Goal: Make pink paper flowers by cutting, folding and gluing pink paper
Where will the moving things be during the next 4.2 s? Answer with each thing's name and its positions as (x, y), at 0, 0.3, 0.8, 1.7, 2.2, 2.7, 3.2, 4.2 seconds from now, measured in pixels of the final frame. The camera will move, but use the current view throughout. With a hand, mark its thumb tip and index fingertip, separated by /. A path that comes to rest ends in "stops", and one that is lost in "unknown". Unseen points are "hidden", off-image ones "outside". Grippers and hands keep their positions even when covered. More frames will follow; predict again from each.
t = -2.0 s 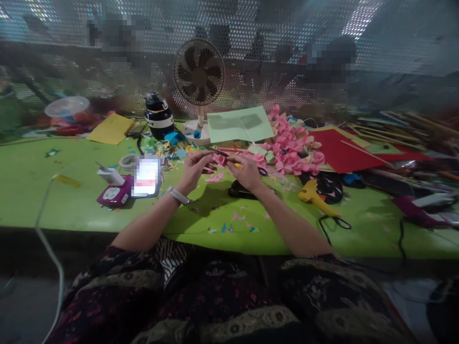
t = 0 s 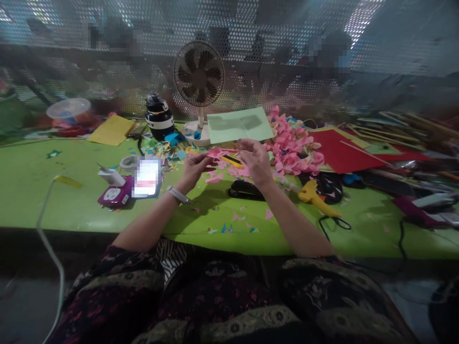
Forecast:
pink paper flower: (214, 156) (218, 156) (220, 158) (221, 157) (221, 160) (222, 165) stops
left hand: (214, 158)/(214, 159) (214, 158)/(214, 159) (216, 160)/(216, 159) (215, 159)/(214, 158) (218, 163)/(217, 160) (216, 165)/(221, 161) (216, 167)/(222, 164) (221, 167)/(219, 171)
right hand: (236, 152)/(234, 144) (232, 155)/(230, 151) (232, 156)/(229, 153) (230, 157)/(230, 155) (227, 161)/(226, 157) (223, 167)/(223, 160) (225, 166)/(221, 163) (220, 165)/(223, 166)

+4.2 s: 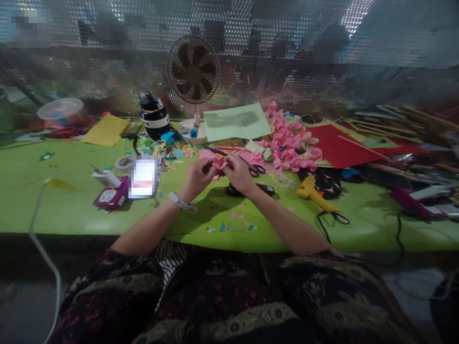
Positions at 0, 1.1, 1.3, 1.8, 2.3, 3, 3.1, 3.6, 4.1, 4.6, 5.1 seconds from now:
left hand: (218, 166)/(217, 169) (217, 169)/(216, 172) (216, 170)/(215, 171) (214, 167)/(213, 172) (215, 167)/(212, 175) (217, 166)/(216, 173) (218, 166)/(217, 172) (220, 166)/(215, 175) (219, 172)/(214, 178) (213, 153)/(217, 161) (214, 155)/(218, 160)
right hand: (217, 164)/(220, 165) (222, 167)/(220, 157) (222, 170)/(217, 157) (224, 165)/(219, 165) (222, 167)/(222, 174) (221, 165)/(223, 165) (221, 163)/(226, 161) (221, 167)/(219, 168) (221, 165)/(222, 171) (220, 161)/(219, 166) (216, 165)/(219, 167)

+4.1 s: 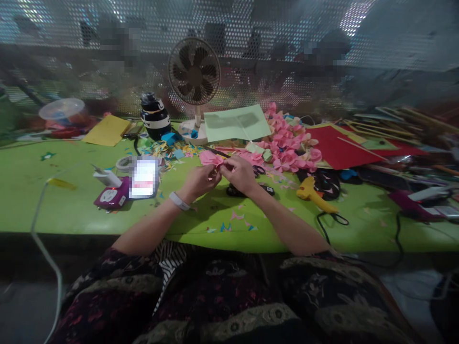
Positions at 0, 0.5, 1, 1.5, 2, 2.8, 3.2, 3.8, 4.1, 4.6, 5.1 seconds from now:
left hand: (220, 173)/(214, 178) (214, 153)/(217, 162) (214, 155)/(218, 161) (215, 155)/(219, 161) (216, 159)/(220, 159) (216, 155)/(216, 161) (216, 156)/(214, 163) (216, 156)/(215, 163) (220, 165)/(217, 152) (219, 165)/(219, 158) (217, 162)/(218, 159)
right hand: (221, 166)/(222, 171) (220, 161)/(220, 166) (216, 165)/(220, 168) (216, 164)/(219, 170) (219, 162)/(220, 168) (224, 156)/(225, 160) (223, 157)/(224, 163) (217, 161)/(223, 165) (223, 156)/(226, 163) (221, 157)/(225, 168) (226, 164)/(225, 167)

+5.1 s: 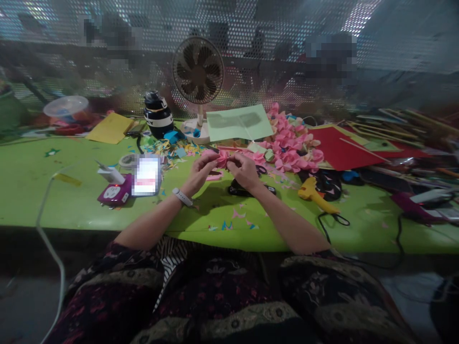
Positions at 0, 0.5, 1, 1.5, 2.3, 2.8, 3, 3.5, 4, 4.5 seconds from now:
purple-handled scissors: (260, 169) (260, 169) (260, 169) (260, 169) (260, 169) (260, 169) (257, 169) (252, 168) (253, 166) (252, 145)
small folded pink paper piece: (214, 178) (214, 178) (214, 178) (214, 178) (214, 178) (215, 177) (215, 176) (219, 172) stops
left hand: (219, 161)/(221, 158) (221, 160)/(219, 161) (222, 162)/(219, 163) (218, 167)/(221, 169) (220, 162)/(215, 167) (213, 175)/(211, 175) (217, 180)/(210, 181) (217, 174)/(211, 173) (218, 165)/(216, 161) (220, 163)/(216, 162)
right hand: (228, 163)/(227, 166) (227, 159)/(227, 160) (227, 164)/(225, 165) (224, 168)/(220, 170) (227, 164)/(227, 169) (232, 168)/(232, 173) (234, 170)/(234, 171) (258, 171)/(262, 170) (255, 173)/(261, 172) (251, 157)/(254, 156)

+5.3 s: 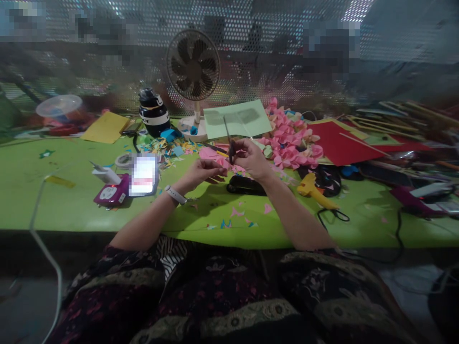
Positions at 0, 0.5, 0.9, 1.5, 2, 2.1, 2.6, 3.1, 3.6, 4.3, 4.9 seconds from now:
purple-handled scissors: (230, 144) (227, 146) (227, 144) (210, 154) hidden hidden hidden hidden hidden hidden (206, 155)
small folded pink paper piece: (221, 174) (221, 172) (214, 152) (201, 140) (203, 142) (203, 142) (203, 142) (202, 142) (202, 142) (205, 145) (206, 147)
left hand: (226, 170)/(223, 171) (225, 171)/(222, 172) (217, 155)/(213, 158) (204, 142)/(200, 145) (207, 145)/(204, 148) (207, 145)/(204, 148) (206, 146)/(204, 149) (206, 146)/(203, 149) (205, 146)/(202, 149) (208, 148)/(205, 151) (209, 150)/(207, 152)
right hand: (226, 159)/(232, 148) (224, 162)/(229, 150) (223, 155)/(230, 151) (223, 165)/(227, 169) (219, 166)/(227, 169) stops

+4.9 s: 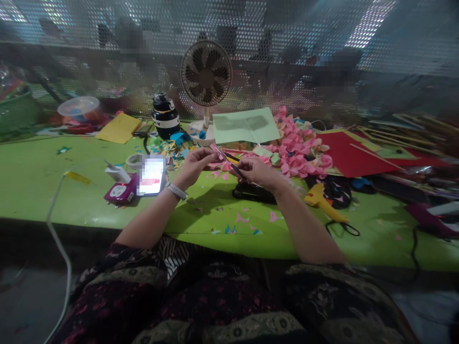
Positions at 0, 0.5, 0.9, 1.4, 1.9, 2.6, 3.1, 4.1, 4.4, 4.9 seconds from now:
small folded pink paper piece: (217, 152) (216, 152) (217, 152) (217, 153) (218, 153) (212, 153) (205, 143) (209, 148) stops
left hand: (218, 154)/(215, 157) (215, 150)/(213, 156) (215, 150)/(214, 156) (216, 151)/(214, 157) (216, 152)/(215, 157) (214, 151)/(210, 157) (204, 141)/(204, 147) (208, 144)/(208, 149) stops

